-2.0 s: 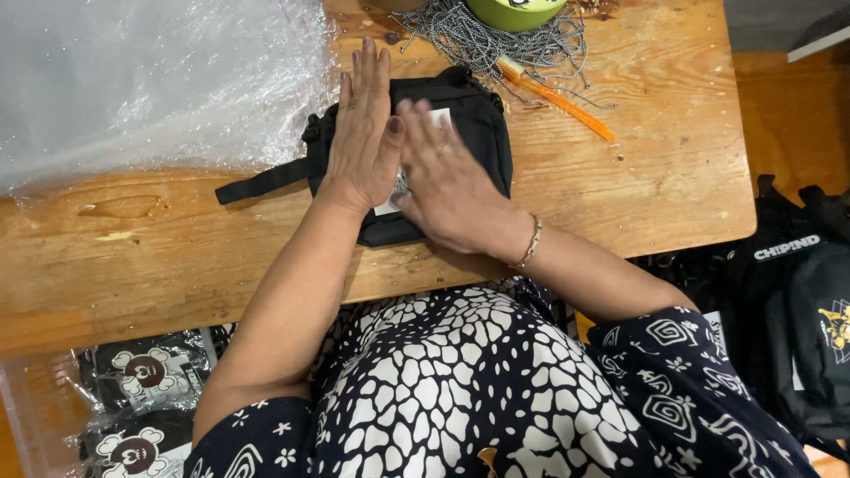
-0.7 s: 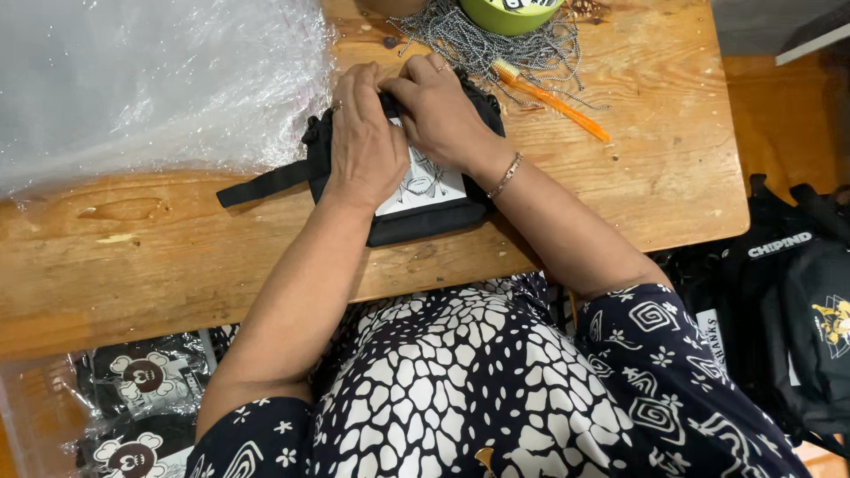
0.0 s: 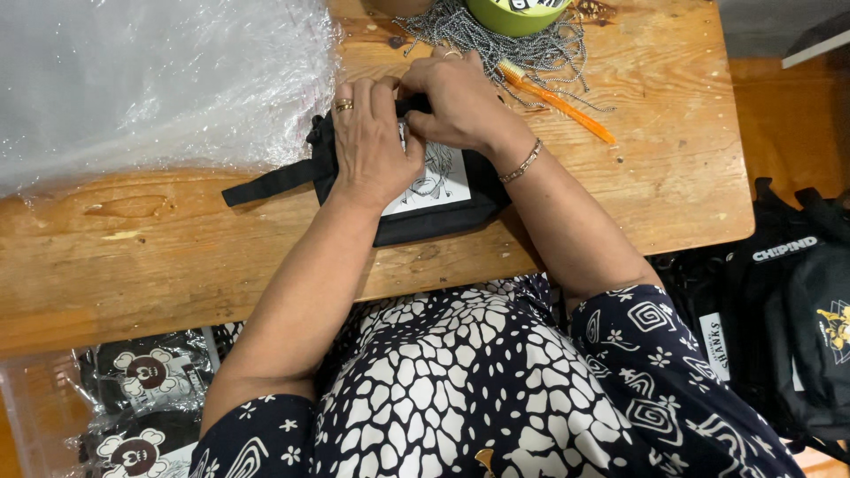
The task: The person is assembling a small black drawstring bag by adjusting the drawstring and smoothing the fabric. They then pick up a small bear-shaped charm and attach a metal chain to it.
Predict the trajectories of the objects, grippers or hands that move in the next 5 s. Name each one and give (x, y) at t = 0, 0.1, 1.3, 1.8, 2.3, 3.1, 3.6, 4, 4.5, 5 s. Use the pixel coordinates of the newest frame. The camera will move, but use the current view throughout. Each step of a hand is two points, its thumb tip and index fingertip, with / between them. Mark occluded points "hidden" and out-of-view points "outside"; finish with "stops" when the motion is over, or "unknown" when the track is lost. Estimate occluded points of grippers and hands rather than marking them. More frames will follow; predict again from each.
left hand: (410, 134)/(397, 91) (410, 136)/(395, 92) (428, 133)/(374, 52) (432, 140)/(377, 51) (436, 130)/(421, 75) (414, 121)/(416, 85) (422, 110)/(416, 99) (416, 116)/(410, 113) (393, 116)/(402, 108) (469, 155)/(439, 109)
right hand: (414, 116)/(410, 103) (415, 117)/(417, 107) (420, 115)/(395, 96) (396, 117)/(396, 110) (442, 121)/(429, 92) (432, 117)/(432, 94) (433, 115)/(423, 91) (416, 172)/(431, 112) (423, 178)/(440, 112) (427, 180)/(438, 110)

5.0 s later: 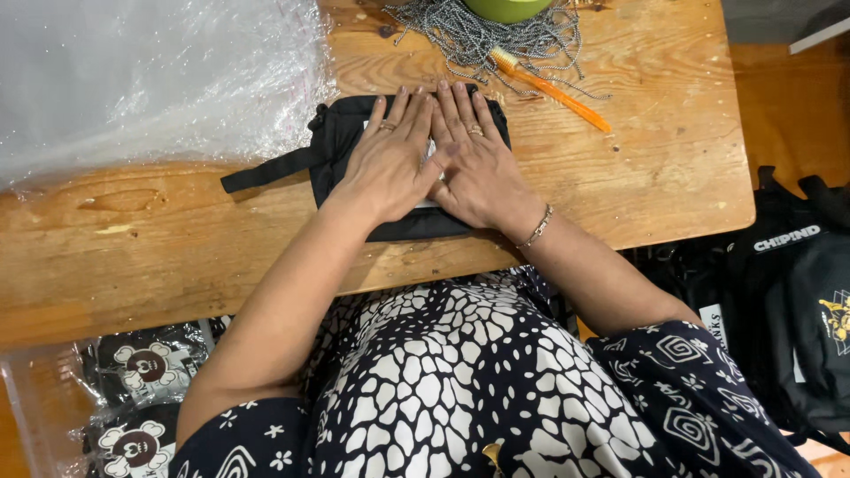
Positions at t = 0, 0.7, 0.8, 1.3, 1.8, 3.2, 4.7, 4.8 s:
left hand: (459, 145)/(430, 99) (435, 162)/(424, 118) (435, 162)/(409, 116) (451, 138)/(430, 92) (426, 137)/(380, 87) (419, 139)/(404, 91) (416, 146)/(401, 88) (414, 148)/(401, 92)
right hand: (418, 172)/(428, 100) (430, 162)/(429, 104) (428, 164)/(427, 103) (422, 163)/(427, 98) (425, 169)/(427, 102) (430, 175)/(445, 106) (425, 169)/(406, 115) (418, 165)/(406, 115)

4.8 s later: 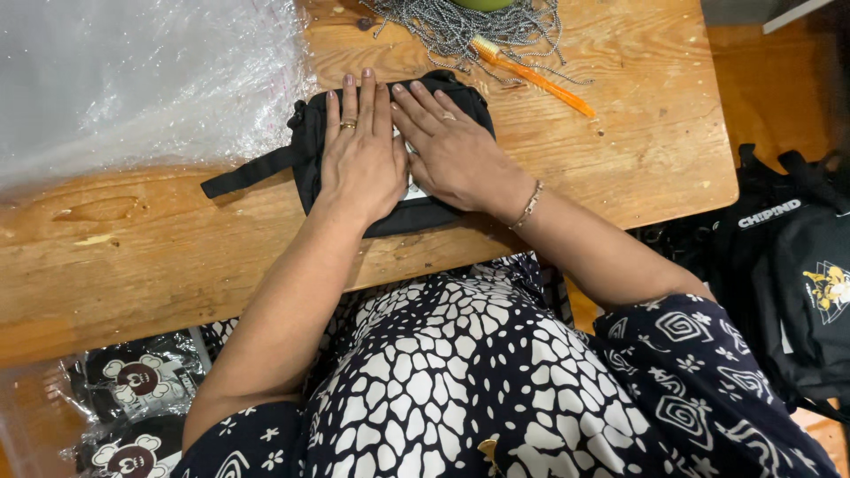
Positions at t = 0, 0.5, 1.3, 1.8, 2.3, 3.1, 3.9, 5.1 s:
left hand: (399, 141)/(383, 84) (399, 143)/(386, 85) (401, 139)/(383, 84) (402, 139)/(386, 84) (402, 136)/(393, 85) (393, 143)/(369, 90) (349, 90)/(346, 89) (420, 82)/(409, 82)
right hand: (405, 158)/(389, 108) (407, 148)/(398, 108) (419, 170)/(445, 96) (414, 175)/(409, 118) (407, 157)/(398, 109) (408, 158)/(404, 94) (436, 101)/(444, 72) (440, 87)/(440, 62)

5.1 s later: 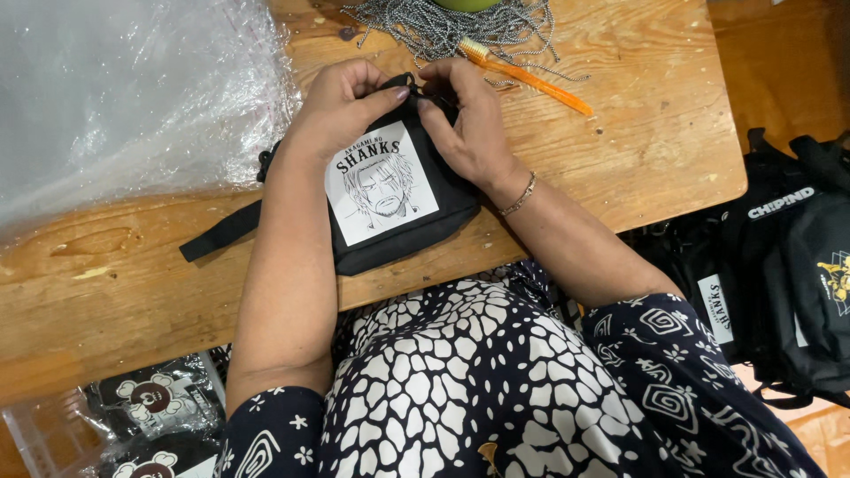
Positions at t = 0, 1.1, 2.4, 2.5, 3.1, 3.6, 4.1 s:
small black bag with white Shanks patch: (379, 182) (380, 192) (379, 199) stops
left hand: (406, 94)/(395, 95) (400, 106)/(389, 121) (397, 123)/(408, 89) (398, 124)/(409, 90) (408, 116)/(416, 99) (396, 127)/(405, 94) (400, 137)/(407, 95)
right hand: (426, 101)/(424, 75) (419, 95)/(416, 84) (415, 116)/(412, 118) (413, 116)/(415, 121) (418, 109)/(418, 109) (413, 125)/(416, 122) (423, 134)/(410, 107)

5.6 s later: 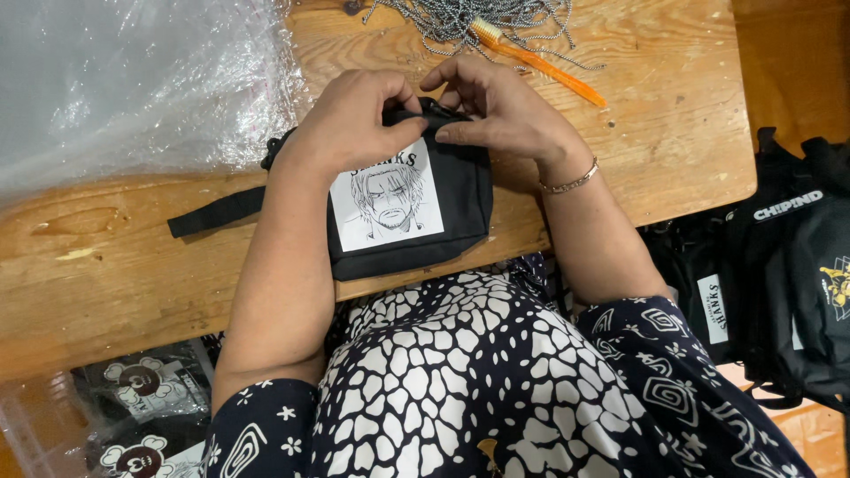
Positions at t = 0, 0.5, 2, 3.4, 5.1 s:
left hand: (419, 124)/(413, 122) (427, 137)/(418, 117) (415, 106)/(401, 123) (407, 82)/(401, 93) outside
right hand: (436, 140)/(427, 88) (437, 138)/(438, 108) (428, 137)/(443, 115) (416, 110)/(422, 93) outside

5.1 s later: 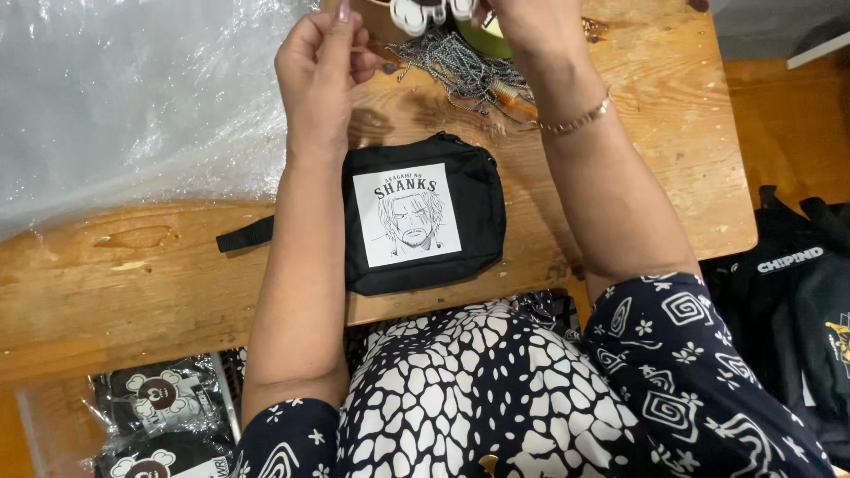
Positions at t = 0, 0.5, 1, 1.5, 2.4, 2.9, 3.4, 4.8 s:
brown and white bear-shaped charm: (433, 7) (431, 126) (425, 161) (416, 170) (418, 172) (420, 171) (421, 171) (428, 153)
short metal ball chain: hidden hidden hidden hidden hidden (500, 106) hidden (436, 127)
left hand: (347, 16)/(360, 24) (428, 115)/(427, 108) (431, 148)/(434, 113) (431, 155)/(424, 141) (428, 151)/(418, 141) (425, 151)/(423, 134) (428, 151)/(422, 137) (430, 138)/(440, 119)
right hand: outside (452, 111)/(458, 113) (436, 143)/(421, 113) (445, 121)/(449, 120) (462, 103)/(473, 101) (503, 78)/(501, 70) unknown

